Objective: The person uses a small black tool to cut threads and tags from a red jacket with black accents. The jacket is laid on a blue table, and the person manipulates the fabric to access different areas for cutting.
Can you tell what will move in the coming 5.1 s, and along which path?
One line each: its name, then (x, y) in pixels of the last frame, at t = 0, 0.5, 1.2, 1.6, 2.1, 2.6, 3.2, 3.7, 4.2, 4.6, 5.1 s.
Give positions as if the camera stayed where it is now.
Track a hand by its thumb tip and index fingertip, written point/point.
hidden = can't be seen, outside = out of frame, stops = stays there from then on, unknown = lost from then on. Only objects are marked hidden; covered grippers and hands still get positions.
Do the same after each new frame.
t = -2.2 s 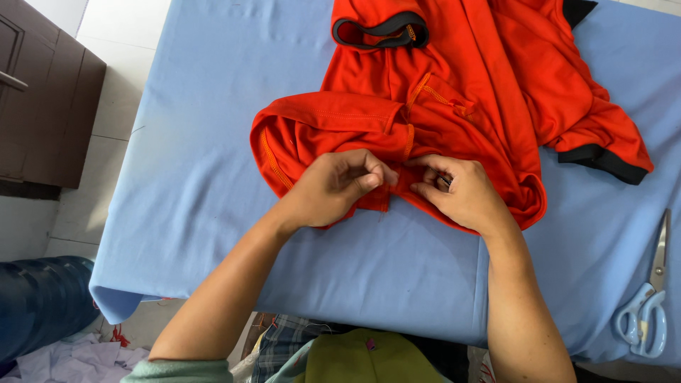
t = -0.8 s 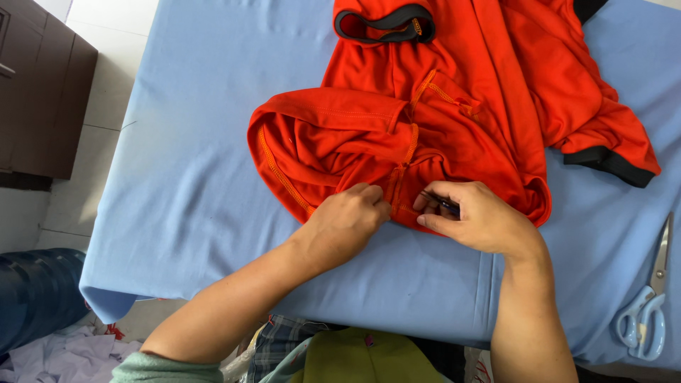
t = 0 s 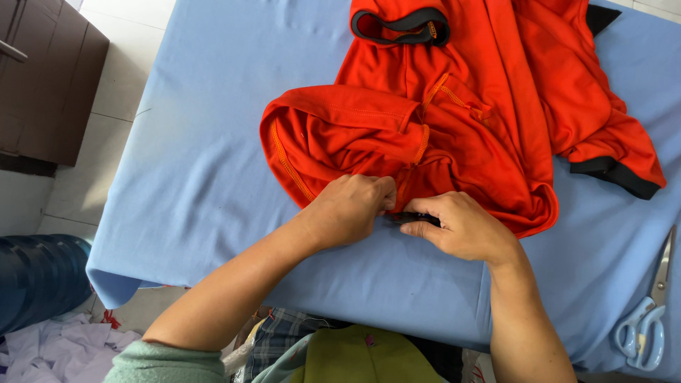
small black thread snips: (415, 218) (417, 222) (455, 192) (443, 192) (436, 212) (411, 214) (452, 192) (463, 192) (438, 203) (421, 202) (422, 200)
left hand: (384, 207)/(382, 208) (382, 208)/(384, 208) (137, 107)/(102, 83) (388, 215)/(384, 212) (379, 204)/(377, 207) (387, 214)/(382, 215) (395, 182)/(396, 181) (397, 171)/(390, 178) (395, 182)/(384, 188) (398, 186)/(385, 191) (399, 192)/(388, 197)
right hand: (402, 228)/(411, 231) (401, 227)/(407, 230) (416, 206)/(428, 199) (415, 219)/(426, 202) (417, 221)/(419, 218) (410, 222)/(418, 230) (428, 200)/(443, 204) (439, 207)/(451, 202) (418, 219)/(422, 202) (414, 213)/(420, 214) (417, 207)/(423, 216)

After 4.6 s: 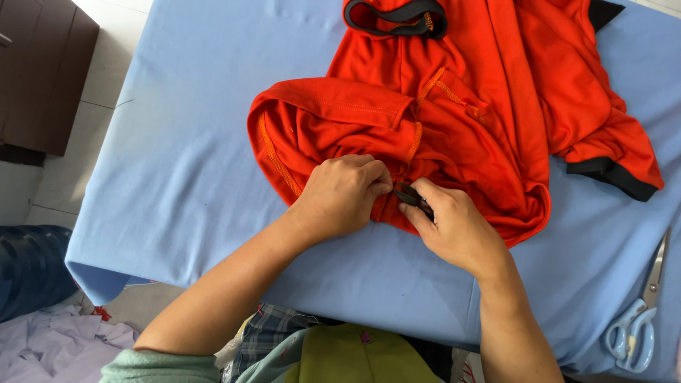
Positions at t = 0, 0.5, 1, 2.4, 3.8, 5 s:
small black thread snips: (414, 199) (415, 197) (442, 194) (427, 210) (400, 215) (416, 199)
left hand: (390, 183)/(377, 188) (391, 189)/(380, 194) (150, 126)/(176, 144) (377, 216)/(369, 218) (361, 195)/(361, 201) (361, 194)/(361, 206)
right hand: (407, 211)/(413, 212) (410, 205)/(415, 214) (426, 198)/(452, 210) (392, 223)/(386, 205) (383, 219)/(387, 220) (389, 201)/(389, 189)

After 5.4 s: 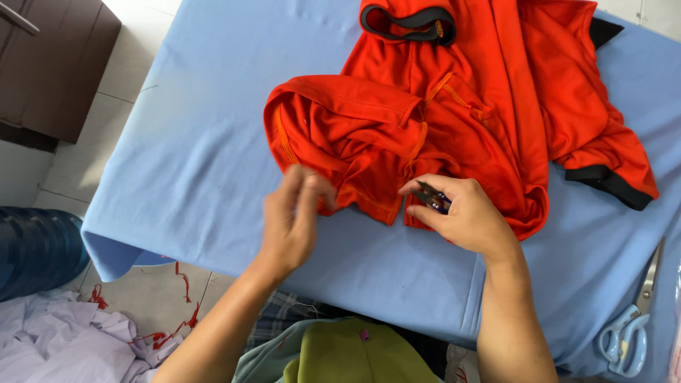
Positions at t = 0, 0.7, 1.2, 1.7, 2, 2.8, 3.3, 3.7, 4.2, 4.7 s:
small black thread snips: (433, 198) (441, 175) (438, 174) (424, 187) (428, 190) (435, 191) (429, 192) (429, 193) (429, 193) (448, 186)
left hand: (313, 177)/(333, 192) (397, 204)/(387, 157) (406, 170)/(407, 166) (407, 175)/(406, 169) (408, 181)/(410, 174) (409, 183)/(411, 178) (410, 182)/(414, 178) (411, 184)/(414, 181) (412, 185)/(416, 181) (409, 178)/(404, 168)
right hand: (407, 210)/(403, 193) (415, 175)/(409, 179) (412, 177)/(412, 183) (412, 192)/(413, 206) (412, 192)/(423, 212) (419, 190)/(430, 214) (411, 189)/(425, 216) (413, 190)/(422, 218) (415, 191)/(423, 218) (411, 185)/(416, 181)

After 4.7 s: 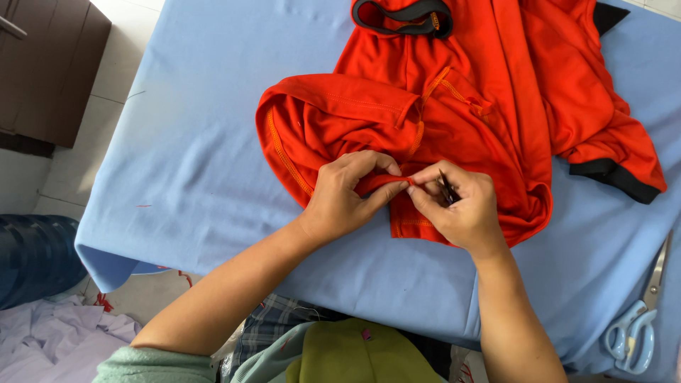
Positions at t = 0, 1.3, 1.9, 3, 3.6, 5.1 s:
red shirt with black collar and cuffs: (458, 113) (459, 114) (458, 115) (455, 114) (455, 113) (475, 111)
small black thread snips: (447, 188) (446, 186) (439, 187) (425, 191) (426, 190) (595, 280)
left hand: (405, 182)/(401, 172) (408, 186)/(404, 172) (405, 182)/(403, 174) (408, 184)/(405, 174) (408, 183)/(407, 176) (345, 273)/(367, 235)
right hand: (408, 188)/(413, 184) (413, 178)/(422, 193) (398, 189)/(410, 185) (408, 187)/(403, 203) (409, 185)/(405, 206) (557, 270)/(551, 266)

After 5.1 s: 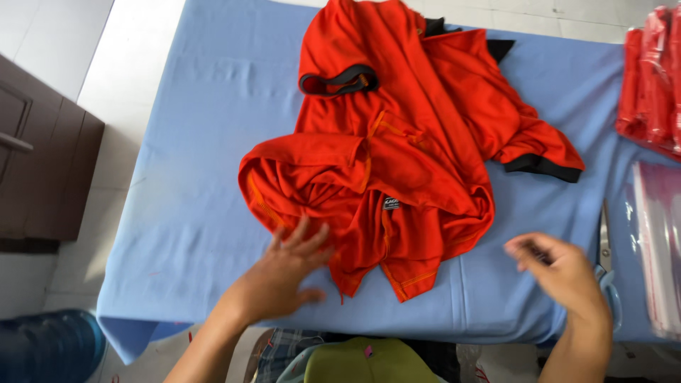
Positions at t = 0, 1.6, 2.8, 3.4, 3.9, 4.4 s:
red shirt with black collar and cuffs: (396, 144) (457, 200) (419, 141) (415, 141) (404, 144) (404, 139)
small black thread snips: (538, 253) hidden (381, 309) (402, 265) (540, 255) (539, 256)
left hand: (328, 290)/(340, 255) (237, 240)/(226, 237) (329, 167)/(331, 171) (312, 181)/(299, 152) (354, 232)/(348, 230) (369, 225)/(368, 212)
right hand: (508, 252)/(505, 250) outside (391, 283)/(379, 285) (384, 261)/(385, 238) (538, 249)/(552, 237) (587, 277)/(603, 276)

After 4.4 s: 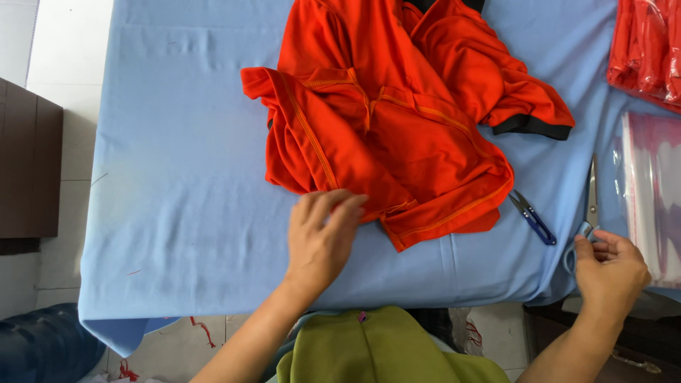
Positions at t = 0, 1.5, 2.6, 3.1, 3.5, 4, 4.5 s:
small black thread snips: (532, 217) (451, 245) (554, 211) (579, 199) stops
left hand: (360, 204)/(357, 191) (375, 226)/(374, 228) (261, 339)/(258, 345) (228, 275)/(230, 274) (345, 210)/(331, 212) (342, 216)/(334, 230) (362, 248)/(366, 227)
right hand: (580, 235)/(595, 233) (440, 239)/(442, 232) (540, 205)/(564, 198) (476, 164)/(486, 153) (479, 166)/(486, 162) (534, 244)/(534, 256) (392, 250)/(404, 216)

